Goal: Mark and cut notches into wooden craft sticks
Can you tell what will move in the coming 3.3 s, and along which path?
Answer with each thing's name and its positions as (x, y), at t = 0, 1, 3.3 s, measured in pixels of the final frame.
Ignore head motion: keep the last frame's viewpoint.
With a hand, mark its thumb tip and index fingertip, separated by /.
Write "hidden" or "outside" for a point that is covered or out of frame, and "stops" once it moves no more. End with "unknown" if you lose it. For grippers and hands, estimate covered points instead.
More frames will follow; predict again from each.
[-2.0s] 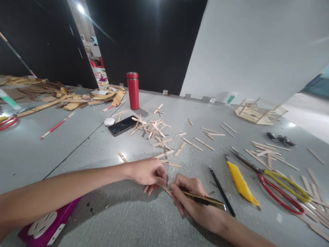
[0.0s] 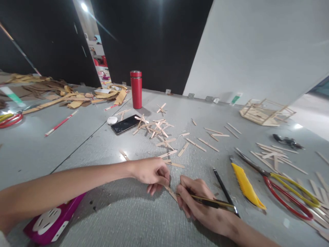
wooden craft stick: (171, 192) (171, 192) (185, 160)
slim black and yellow utility knife: (210, 202) (207, 200) (199, 196)
left hand: (172, 189)/(172, 189) (178, 190)/(165, 188) (174, 166)/(174, 185)
right hand: (174, 185)/(184, 204) (174, 183)/(183, 203) (196, 201)/(191, 209)

